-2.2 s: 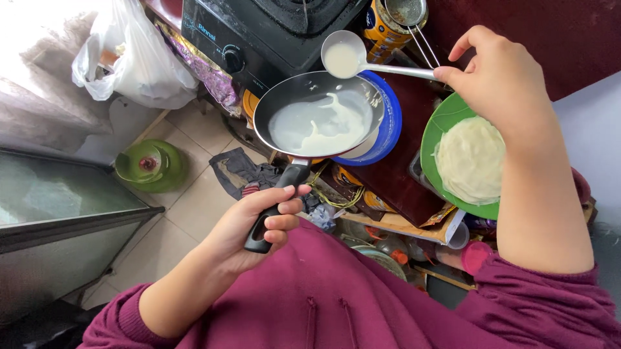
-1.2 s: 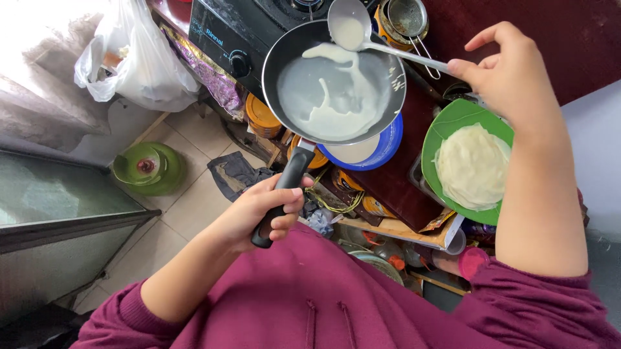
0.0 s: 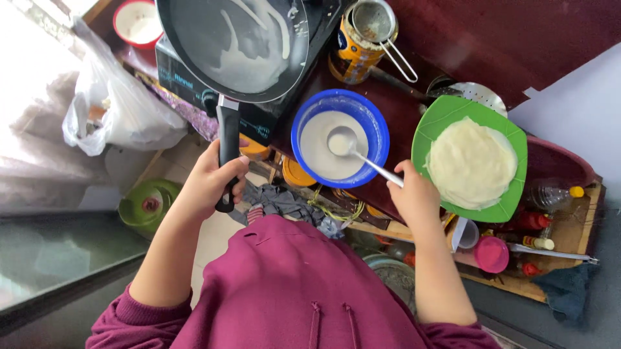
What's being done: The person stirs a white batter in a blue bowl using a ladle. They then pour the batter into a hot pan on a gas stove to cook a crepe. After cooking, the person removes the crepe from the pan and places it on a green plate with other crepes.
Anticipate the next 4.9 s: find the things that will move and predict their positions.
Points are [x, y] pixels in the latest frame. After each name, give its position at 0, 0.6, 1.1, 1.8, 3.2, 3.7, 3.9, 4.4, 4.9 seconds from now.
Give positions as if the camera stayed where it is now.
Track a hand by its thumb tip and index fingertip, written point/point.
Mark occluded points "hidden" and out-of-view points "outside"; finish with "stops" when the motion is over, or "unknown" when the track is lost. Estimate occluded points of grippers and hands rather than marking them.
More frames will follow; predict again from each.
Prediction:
black frying pan: [236, 41] [262, 4] [261, 1] [262, 7] [251, 10] stops
metal ladle: [363, 158] [355, 161] [347, 155] [347, 162] [399, 191] stops
left hand: [247, 162]/[247, 147] [239, 83]/[249, 78] [232, 75]/[243, 71] [235, 69]/[250, 73] [458, 146]/[466, 137] [481, 126]/[471, 127] [482, 130]/[474, 129] [497, 135]/[488, 135] [501, 135]/[498, 136]
right hand: [387, 186]/[395, 173] [372, 200]/[382, 192] [358, 191]/[369, 189] [349, 185]/[364, 183] [520, 185]/[529, 178] [540, 159]/[535, 150] [540, 156]/[536, 148] [528, 149]/[525, 140] [516, 150]/[513, 147]

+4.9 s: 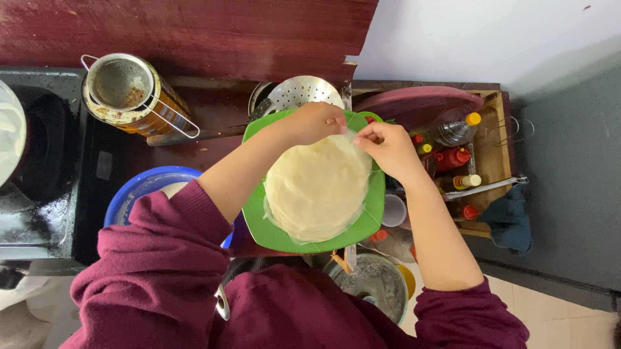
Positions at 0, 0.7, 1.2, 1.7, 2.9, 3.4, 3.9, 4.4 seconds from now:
thin pale crepe: [318, 184] [319, 180] [318, 178] [318, 178] [311, 183] [296, 198] [280, 207] [310, 219]
left hand: [341, 129]/[343, 128] [334, 121]/[334, 121] [339, 119]/[338, 120] [343, 119]/[344, 119] [315, 130]/[313, 133] [288, 148]/[290, 150] [272, 154]/[276, 153] [300, 187]/[305, 181]
right hand: [359, 143]/[356, 140] [355, 146]/[357, 142] [359, 142]/[360, 141] [363, 141]/[362, 140] [343, 157]/[344, 156] [324, 174]/[327, 171] [320, 182]/[325, 180] [352, 195]/[353, 191]

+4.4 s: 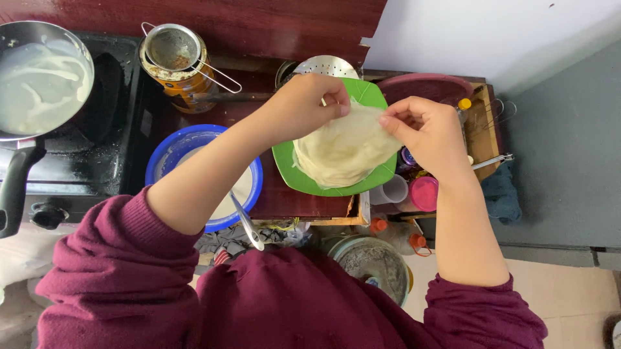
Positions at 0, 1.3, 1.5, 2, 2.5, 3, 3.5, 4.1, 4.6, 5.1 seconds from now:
metal ladle: [244, 217] [244, 217] [244, 217] [244, 217] [244, 217] [219, 208] [209, 188] [169, 212] [175, 191] [204, 186]
thin pale crepe: [349, 139] [337, 142] stops
left hand: [343, 110]/[346, 107] [311, 115]/[324, 88] [310, 108]/[310, 85] [239, 221]/[245, 220] [273, 243]/[278, 240] [211, 239]/[230, 250] [161, 213]/[175, 216] [163, 209]/[177, 218] [163, 209]/[178, 218] [166, 211]/[182, 220]
right hand: [383, 119]/[384, 116] [355, 104]/[357, 97] [365, 98]/[370, 90] [369, 212]/[367, 204] [286, 241]/[283, 227] [239, 242]/[237, 214] [236, 214]/[244, 207] [204, 246]/[213, 238] [207, 224]/[213, 214] [245, 216]/[251, 207]

